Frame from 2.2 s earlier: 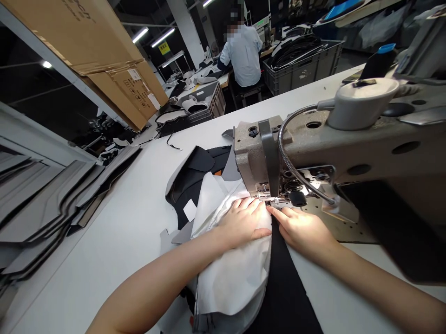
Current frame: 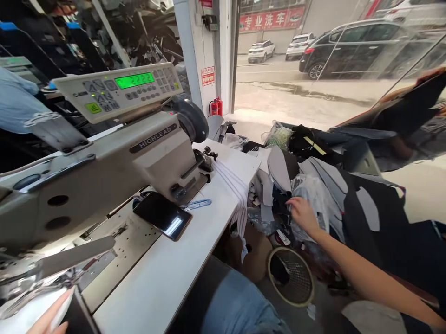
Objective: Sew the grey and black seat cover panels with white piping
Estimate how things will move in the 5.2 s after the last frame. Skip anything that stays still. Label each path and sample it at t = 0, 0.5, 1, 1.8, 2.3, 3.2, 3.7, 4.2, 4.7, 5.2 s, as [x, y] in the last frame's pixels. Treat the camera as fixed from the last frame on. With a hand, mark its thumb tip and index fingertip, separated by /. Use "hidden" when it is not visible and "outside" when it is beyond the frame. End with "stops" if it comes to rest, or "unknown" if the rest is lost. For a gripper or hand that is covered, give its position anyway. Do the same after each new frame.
right hand: [287, 210]/[285, 208] [312, 216]/[316, 218] unknown

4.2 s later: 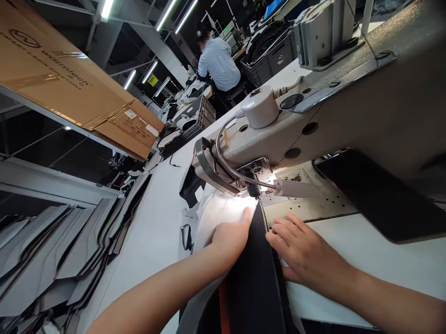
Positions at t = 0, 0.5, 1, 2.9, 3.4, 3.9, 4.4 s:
grey and black seat cover with orange stripe: [229, 255] [226, 256] [228, 253] [228, 246] [229, 246] stops
right hand: [276, 260]/[264, 240] [273, 276]/[254, 262] [273, 286]/[254, 264] unknown

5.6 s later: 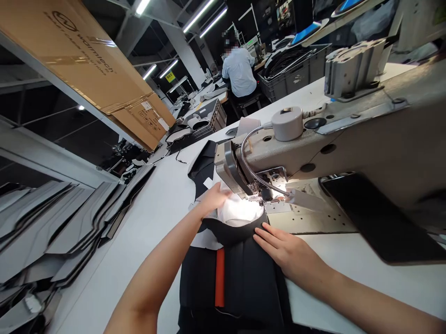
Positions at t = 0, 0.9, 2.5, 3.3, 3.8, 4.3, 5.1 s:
grey and black seat cover with orange stripe: [226, 234] [227, 228] [228, 217] [233, 214] [231, 214] stops
right hand: [282, 249]/[256, 237] [257, 244]/[253, 248] [285, 240]/[268, 237] unknown

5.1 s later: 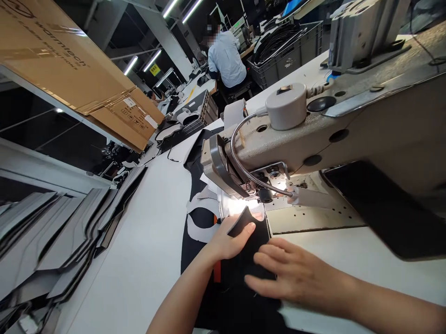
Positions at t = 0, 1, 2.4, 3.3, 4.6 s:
grey and black seat cover with orange stripe: [224, 218] [221, 203] [215, 197] [212, 186] [208, 184]
left hand: [253, 222]/[257, 227] [252, 221]/[258, 216] [257, 233]/[264, 226] [259, 220]/[263, 215] [240, 193]/[244, 195]
right hand: [269, 268]/[256, 270] [266, 256]/[252, 249] [247, 285]/[240, 263] [247, 272]/[240, 242] [252, 258]/[237, 260]

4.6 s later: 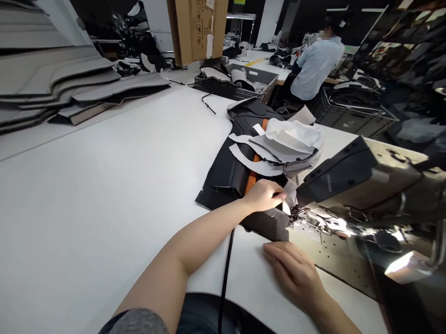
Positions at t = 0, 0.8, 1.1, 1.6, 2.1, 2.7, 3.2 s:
grey and black seat cover with orange stripe: [254, 160] [234, 178] [239, 179] [221, 159] [199, 177] [153, 214] [183, 231]
left hand: [285, 194]/[284, 198] [224, 231]/[222, 202] [226, 238]/[227, 207] [198, 195]/[201, 185] unknown
right hand: [279, 257]/[263, 249] [264, 235]/[258, 237] [261, 230]/[254, 235] [261, 230]/[248, 231] [258, 240]/[246, 238] [270, 230]/[265, 205] [276, 239]/[266, 218]

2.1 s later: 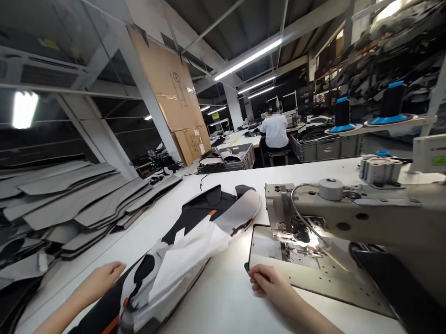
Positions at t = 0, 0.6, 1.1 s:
grey and black seat cover with orange stripe: [207, 236] [181, 267] [201, 280]
right hand: [250, 271]/[249, 278] [272, 268]/[255, 244] [279, 275]/[265, 257]

